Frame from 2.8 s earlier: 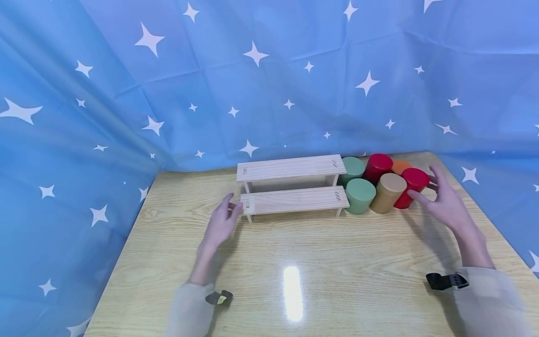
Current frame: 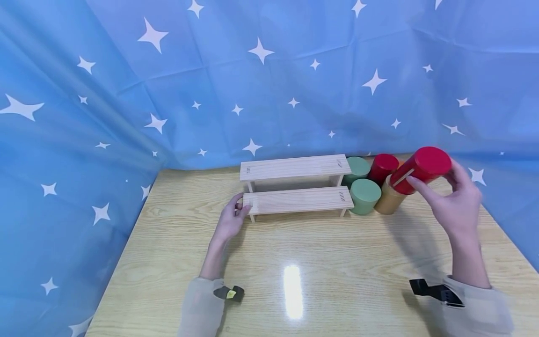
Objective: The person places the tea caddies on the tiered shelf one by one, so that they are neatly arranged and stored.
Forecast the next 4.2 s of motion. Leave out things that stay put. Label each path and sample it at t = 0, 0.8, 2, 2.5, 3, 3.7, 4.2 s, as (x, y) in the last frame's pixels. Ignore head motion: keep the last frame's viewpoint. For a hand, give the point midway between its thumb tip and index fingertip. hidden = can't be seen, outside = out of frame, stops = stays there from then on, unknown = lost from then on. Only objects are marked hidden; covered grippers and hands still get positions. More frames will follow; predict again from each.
tall red tea caddy: (420, 170) (353, 179) (291, 193) (280, 192) (269, 189) stops
right hand: (431, 168) (362, 177) (297, 189) (284, 189) (274, 187) (275, 185) (291, 176)

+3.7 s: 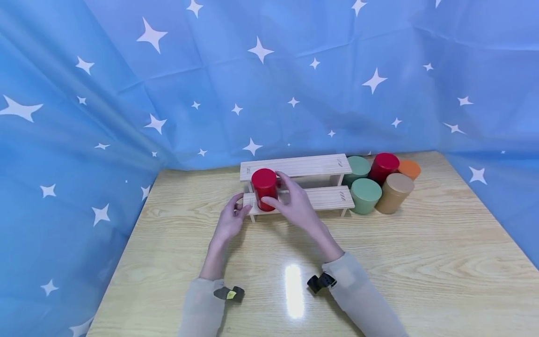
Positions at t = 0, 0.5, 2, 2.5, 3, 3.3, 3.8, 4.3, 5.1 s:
tall gold tea caddy: (394, 193) (394, 193) (394, 193) (394, 193) (396, 192) (396, 192) (404, 185) (408, 172) (362, 181)
right hand: (275, 185) (291, 176) (394, 157) (402, 172) (401, 181) (403, 185) (415, 177) (417, 168) (370, 178)

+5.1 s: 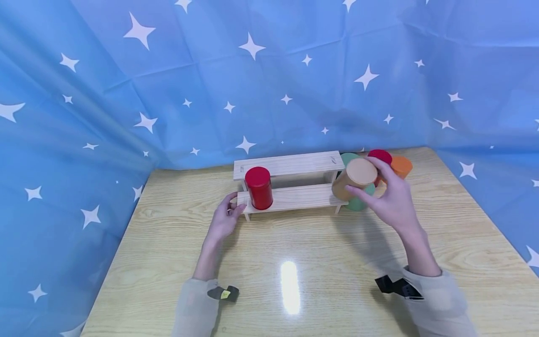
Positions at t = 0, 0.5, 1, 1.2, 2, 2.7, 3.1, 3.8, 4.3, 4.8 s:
tall gold tea caddy: (355, 179) (326, 189) (311, 193) (309, 192) (293, 189) (290, 184) stops
right hand: (363, 175) (334, 185) (317, 189) (314, 187) (296, 183) (294, 177) (298, 176) (324, 173) (343, 174) (361, 181)

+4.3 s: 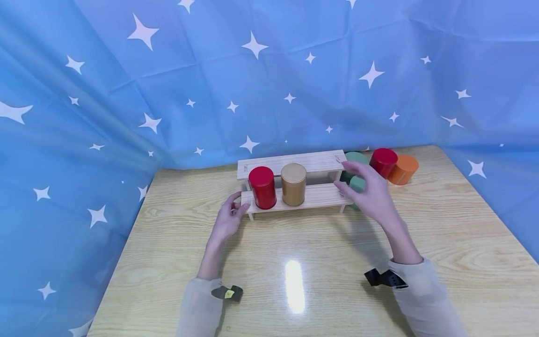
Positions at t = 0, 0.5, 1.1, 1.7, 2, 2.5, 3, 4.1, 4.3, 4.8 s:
wide green tea caddy: (360, 191) (360, 191) (360, 191) (362, 191) (363, 191) (366, 186) (367, 181) (332, 190) (328, 189) (324, 186)
right hand: (347, 174) (365, 181) (367, 185) (370, 186) (370, 187) (374, 181) (373, 177) (339, 186) (336, 185) (332, 181)

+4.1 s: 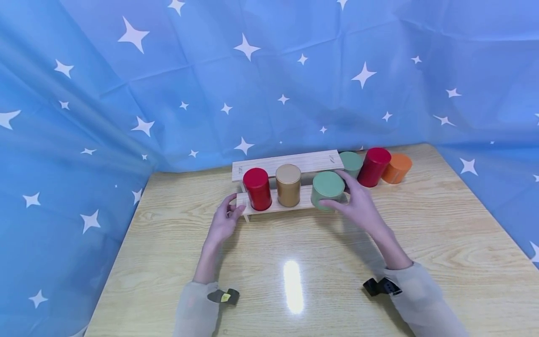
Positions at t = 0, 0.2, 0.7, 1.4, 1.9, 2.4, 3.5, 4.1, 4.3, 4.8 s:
right hand: (334, 186) (330, 185) (326, 181) (345, 181) (366, 180) (384, 177) (405, 161) (406, 156) (404, 158) (404, 163)

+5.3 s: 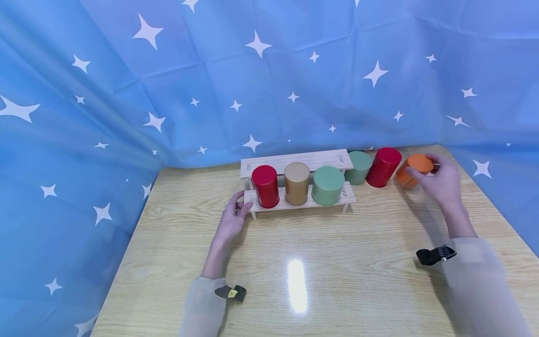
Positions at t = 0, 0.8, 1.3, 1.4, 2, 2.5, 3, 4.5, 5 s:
small orange tea caddy: (414, 170) (420, 154) (403, 149) (396, 149) (355, 143) (326, 137) (298, 137) (262, 157) (263, 156)
right hand: (424, 161) (431, 143) (412, 139) (405, 139) (362, 136) (332, 129) (303, 130) (264, 151) (266, 145)

